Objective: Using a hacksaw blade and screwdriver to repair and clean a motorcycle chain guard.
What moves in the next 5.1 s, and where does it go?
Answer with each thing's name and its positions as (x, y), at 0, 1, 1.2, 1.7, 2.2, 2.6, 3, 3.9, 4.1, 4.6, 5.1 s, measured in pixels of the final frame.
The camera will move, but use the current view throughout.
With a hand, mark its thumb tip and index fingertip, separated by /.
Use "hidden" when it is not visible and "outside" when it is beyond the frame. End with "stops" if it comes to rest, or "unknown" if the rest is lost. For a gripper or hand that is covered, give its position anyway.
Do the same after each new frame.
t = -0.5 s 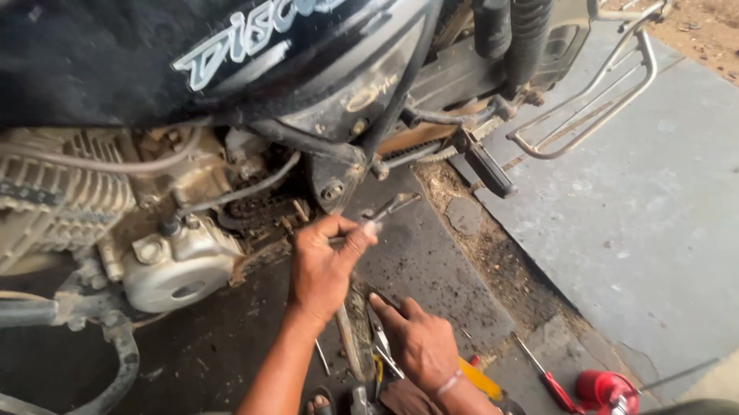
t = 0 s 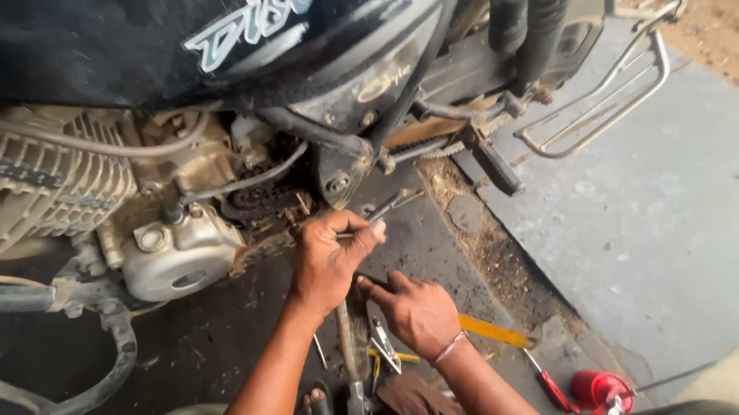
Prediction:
yellow hacksaw blade: (470, 324) (487, 326) (463, 331) (471, 321) (473, 325) (458, 318) (487, 326) (486, 328) (489, 330) (493, 350) (460, 360)
dirty metal chain guard: (354, 329) (324, 327) (325, 333) (324, 327) (328, 329) (330, 327) (333, 324) (329, 332) (324, 325) (333, 317) (336, 324)
left hand: (381, 224)/(376, 234) (378, 243)/(377, 245) (380, 242)/(376, 244) (383, 242)/(380, 246) (382, 240)/(380, 244) (383, 240)/(380, 244) (385, 246)/(383, 242) (379, 253)/(379, 249) (372, 249)/(373, 249) (377, 245)/(380, 242) (379, 241)/(381, 238)
right hand: (391, 297)/(364, 278) (374, 300)/(361, 288) (369, 299)/(366, 289) (377, 300)/(370, 290) (380, 299)/(363, 274) (381, 296)/(368, 274) (389, 299)/(369, 266) (372, 309)/(359, 305) (368, 311)/(356, 309) (366, 312)/(359, 302) (367, 308)/(358, 297)

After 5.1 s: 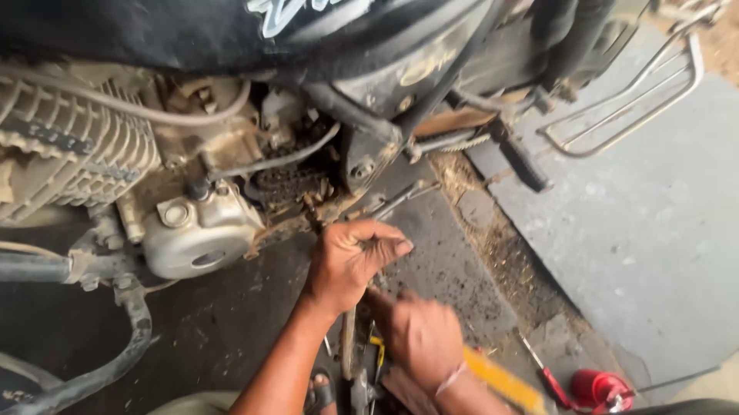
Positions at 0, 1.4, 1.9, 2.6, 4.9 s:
yellow hacksaw blade: (478, 365) (491, 370) (476, 344) (481, 365) hidden
dirty metal chain guard: (357, 326) (348, 329) (346, 331) (342, 328) hidden
left hand: (404, 242)/(404, 239) (391, 240)/(390, 239) (389, 240)/(390, 240) (380, 238)/(383, 238) unknown
right hand: (382, 309)/(372, 297) (380, 316)/(371, 307) (389, 299)/(370, 276) (410, 333)/(390, 299) unknown

